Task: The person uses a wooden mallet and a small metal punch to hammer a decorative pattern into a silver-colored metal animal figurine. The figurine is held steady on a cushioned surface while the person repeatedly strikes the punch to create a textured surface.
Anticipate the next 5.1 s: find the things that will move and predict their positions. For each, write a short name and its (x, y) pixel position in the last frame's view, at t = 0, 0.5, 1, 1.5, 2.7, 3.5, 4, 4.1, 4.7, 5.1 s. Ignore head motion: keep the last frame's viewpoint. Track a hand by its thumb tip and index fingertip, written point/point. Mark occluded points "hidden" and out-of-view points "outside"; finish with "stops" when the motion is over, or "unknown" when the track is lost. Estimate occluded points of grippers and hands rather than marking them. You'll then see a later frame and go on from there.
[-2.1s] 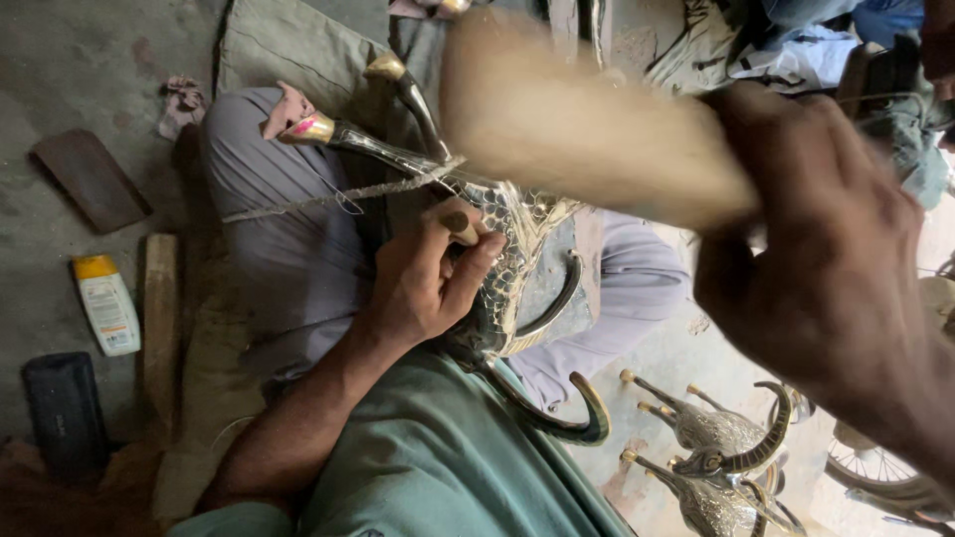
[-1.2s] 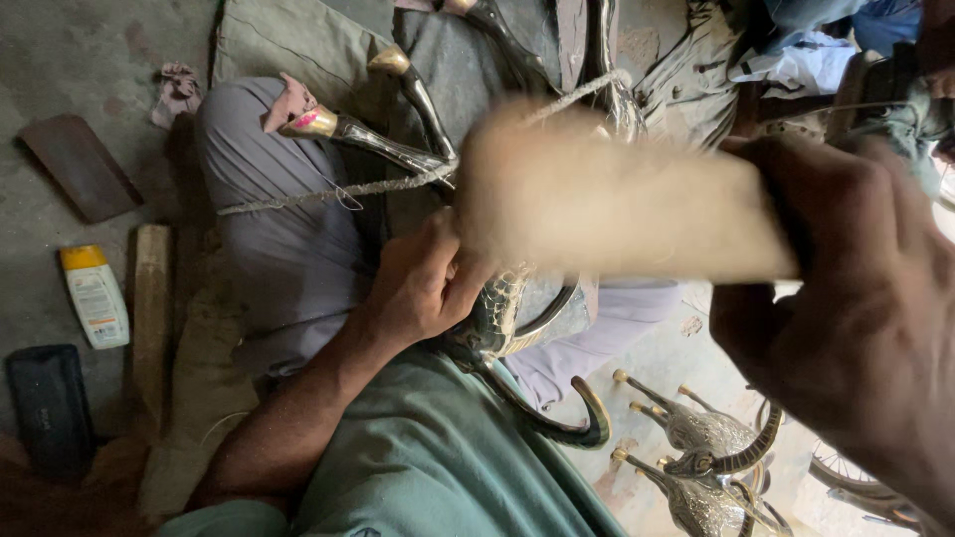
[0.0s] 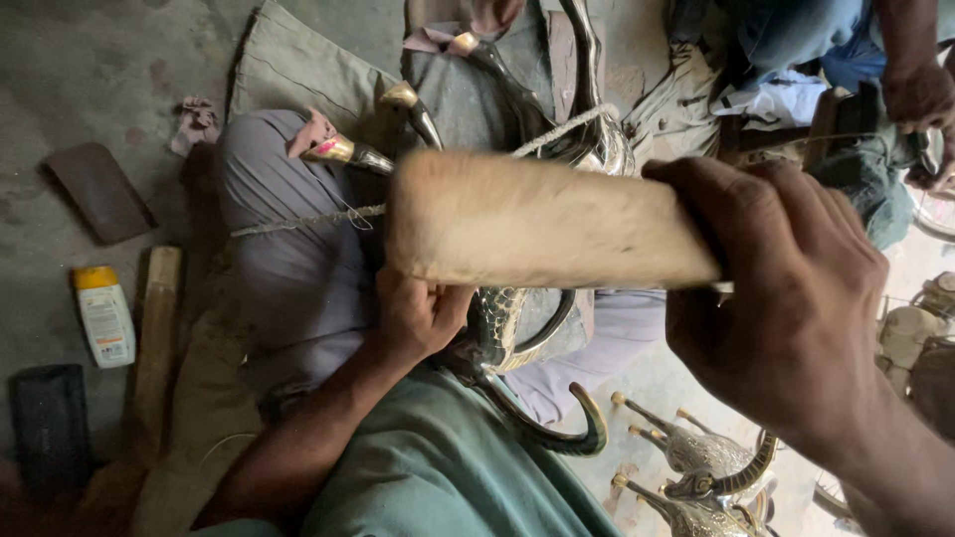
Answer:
wooden mallet stick: (627, 227) (687, 255) (691, 206) (644, 164) (680, 169) (729, 225) (740, 241) (644, 242) (647, 220) (560, 168)
small metal punch: hidden (445, 259) (453, 243) (455, 245) (460, 251) (449, 262) (442, 264) (440, 260) (428, 235) (435, 232)
left hand: (478, 264)/(463, 259) (471, 257)/(454, 236) (482, 265)/(461, 233) (483, 266)/(464, 240) (485, 272)/(469, 253) (483, 276)/(468, 255) (480, 275)/(460, 251) (477, 271)/(459, 260) (459, 252)/(442, 243) (470, 251)/(449, 247)
right hand: (688, 245)/(680, 160) (740, 283)/(703, 218) (695, 302)/(730, 214) (676, 217)/(660, 126) (706, 223)/(704, 128) (712, 238)/(662, 172) (689, 232)/(675, 190) (694, 218)/(676, 178) (688, 291)/(716, 205) (641, 176)/(624, 109)

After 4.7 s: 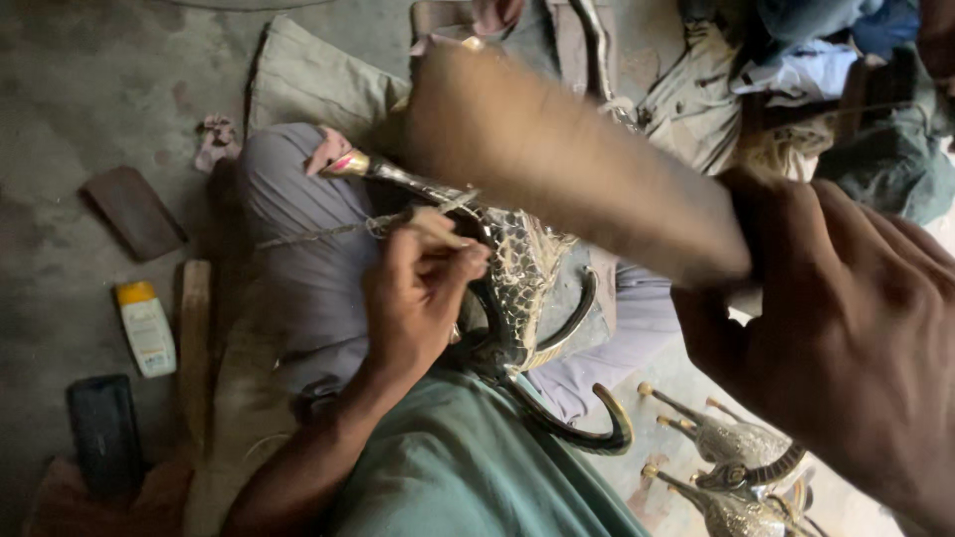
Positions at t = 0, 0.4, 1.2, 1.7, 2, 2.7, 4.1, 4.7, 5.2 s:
wooden mallet stick: (664, 206) (570, 160) (639, 296) (665, 226) (678, 244) (743, 274) (675, 349) (710, 332) (692, 259)
small metal punch: (443, 234) (450, 231) (443, 254) (481, 264) (478, 261) (538, 274) (542, 289) (501, 261) (495, 267)
left hand: (474, 249)/(458, 241) (486, 247)/(465, 244) (483, 259)/(461, 251) (505, 282)/(493, 261) (504, 280)/(489, 257) (526, 294)/(549, 265) (523, 300)/(555, 276) (512, 285)/(510, 260) (510, 286)/(502, 266)
right hand: (711, 276)/(736, 185) (654, 161)/(632, 95) (681, 293)/(682, 213) (705, 279)/(747, 220) (697, 283)/(744, 230) (704, 304)/(744, 281) (699, 362)/(718, 321) (715, 341)/(751, 317) (713, 284)/(736, 252)

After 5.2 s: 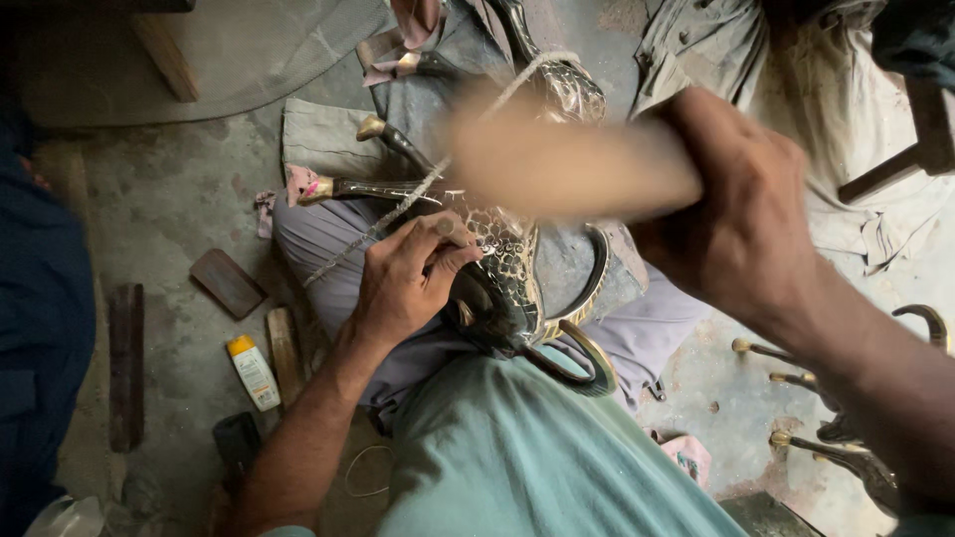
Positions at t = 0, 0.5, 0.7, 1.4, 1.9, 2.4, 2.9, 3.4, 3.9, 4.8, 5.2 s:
wooden mallet stick: (619, 167) (627, 171) (627, 141) (643, 174) (689, 163) (720, 131) (697, 185) (733, 201) (681, 228) (716, 189) (700, 127)
small metal punch: (457, 234) (418, 206) (448, 209) (403, 169) (511, 156) (529, 152) (525, 164) (536, 158) (533, 164) (511, 137) (508, 137)
left hand: (477, 248)/(463, 232) (451, 219)/(435, 210) (469, 229)/(452, 217) (434, 188)/(416, 170) (518, 188)/(520, 131) (517, 191)/(524, 142) (518, 192)/(519, 155) (524, 188)/(536, 144) (511, 188)/(537, 147) (510, 172)/(513, 124) (514, 176)/(505, 127)
right hand: (654, 185)/(654, 143) (658, 174)/(671, 140) (666, 143)/(679, 110) (665, 198)/(683, 145) (713, 229)/(727, 142) (702, 214)/(732, 139) (716, 218)/(729, 150) (714, 246)/(735, 161) (702, 275)/(714, 191) (699, 254)/(732, 190) (685, 183)/(707, 106)

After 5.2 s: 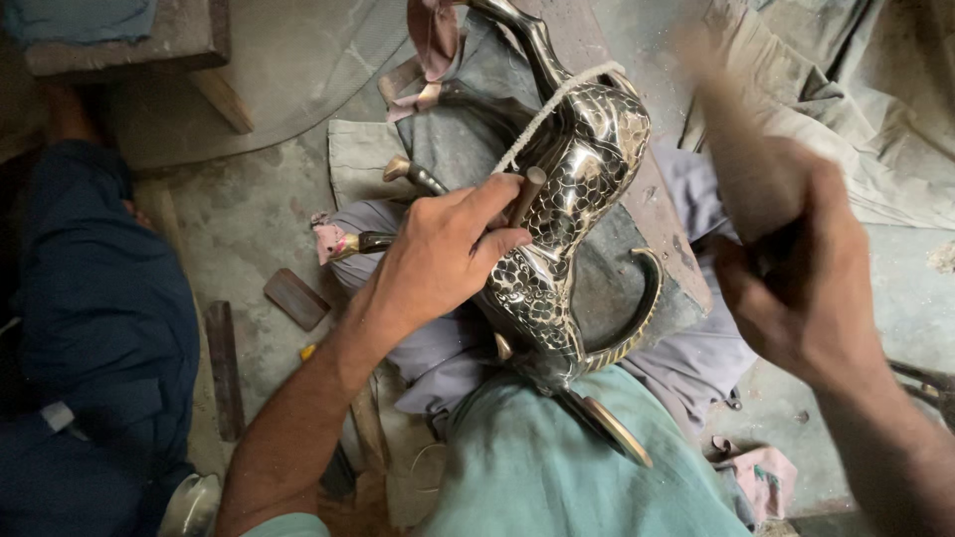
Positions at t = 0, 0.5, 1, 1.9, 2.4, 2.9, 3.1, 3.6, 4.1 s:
wooden mallet stick: (754, 176) (728, 188) (723, 193) (734, 241) (722, 256) (701, 256) (722, 234) (716, 148) (655, 113)
small metal punch: (525, 197) (529, 200) (535, 202) (542, 206) (559, 210) (567, 228) (467, 188) (464, 210) (469, 207)
left hand: (534, 237)/(521, 188) (529, 237)/(520, 195) (530, 239)/(528, 194) (532, 241)/(538, 194) (537, 244)/(557, 193) (517, 241)/(563, 218) (492, 219)/(474, 179) (486, 233)/(461, 204) (493, 229)/(464, 202)
right hand: (735, 237)/(760, 154) (754, 235)/(770, 158) (745, 242)/(759, 168) (751, 259)/(760, 201) (733, 283)/(731, 211) (735, 296)/(728, 239) (749, 277)/(747, 213) (778, 162)/(719, 100) (711, 118)/(655, 62)

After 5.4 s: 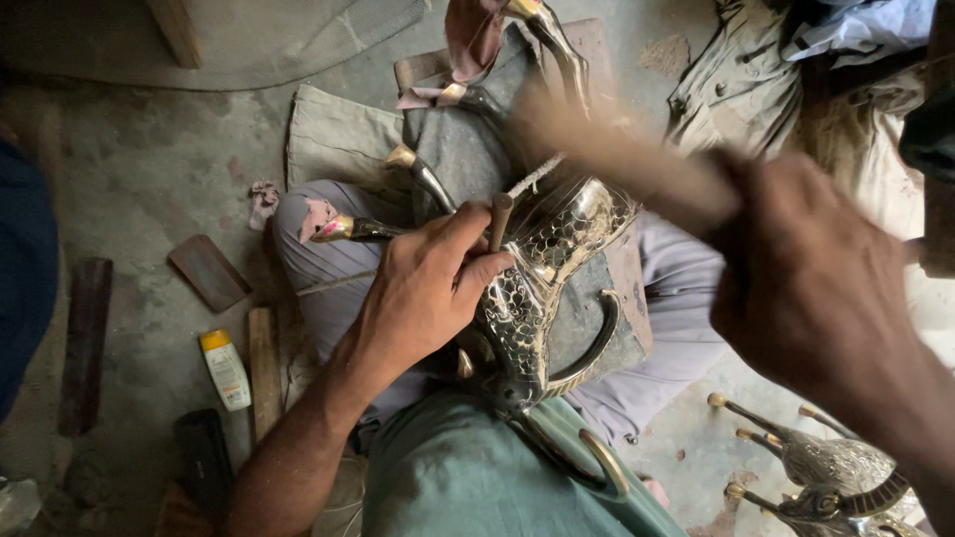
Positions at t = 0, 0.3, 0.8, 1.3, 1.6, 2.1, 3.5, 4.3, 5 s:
wooden mallet stick: (701, 194) (703, 197) (703, 221) (722, 222) (734, 233) (653, 178) (646, 174) (715, 108) (708, 352)
small metal punch: (498, 224) (500, 223) (507, 219) (519, 214) (460, 236) (454, 243) (459, 242) (463, 232) (365, 287)
left hand: (513, 257)/(493, 219) (512, 257)/(495, 219) (510, 255)/(498, 214) (520, 255)/(507, 209) (487, 265)/(464, 222) (483, 265)/(458, 246) (484, 262)/(459, 244) (480, 259)/(462, 240) (402, 304)/(377, 284)
right hand: (741, 248)/(735, 150) (756, 248)/(729, 169) (746, 277)/(741, 201) (761, 237)/(737, 198) (766, 259)/(733, 212) (705, 196)/(653, 140) (724, 222)/(671, 143) (685, 200)/(653, 170) (680, 361)/(697, 353)

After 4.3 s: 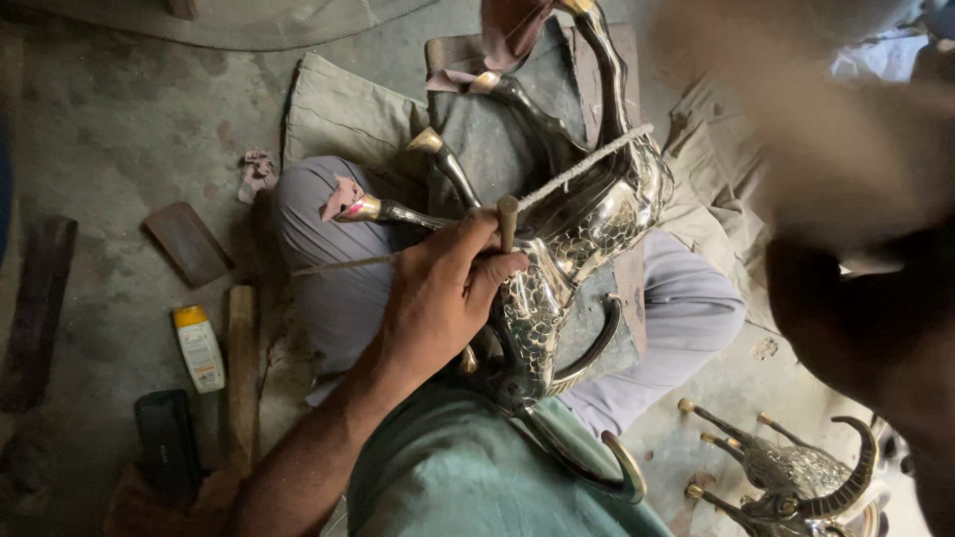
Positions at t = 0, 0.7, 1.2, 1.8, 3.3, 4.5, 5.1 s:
wooden mallet stick: (806, 127) (701, 362) (694, 398) (712, 355) (694, 149) (630, 127) (620, 153)
small metal punch: (507, 225) (392, 273) (430, 341) (499, 232) (520, 199) (521, 211) (500, 209)
left hand: (523, 255)/(505, 233) (430, 294)/(402, 271) (461, 363)/(435, 329) (537, 259)/(508, 212) (549, 219)/(529, 204) (552, 229)/(524, 222) (532, 222)/(504, 218)
right hand: (758, 214)/(729, 181) (674, 369)/(689, 362) (668, 392)/(684, 382) (670, 380)/(698, 357) (734, 133)/(696, 107) (700, 179)/(711, 61) (732, 165)/(706, 131)

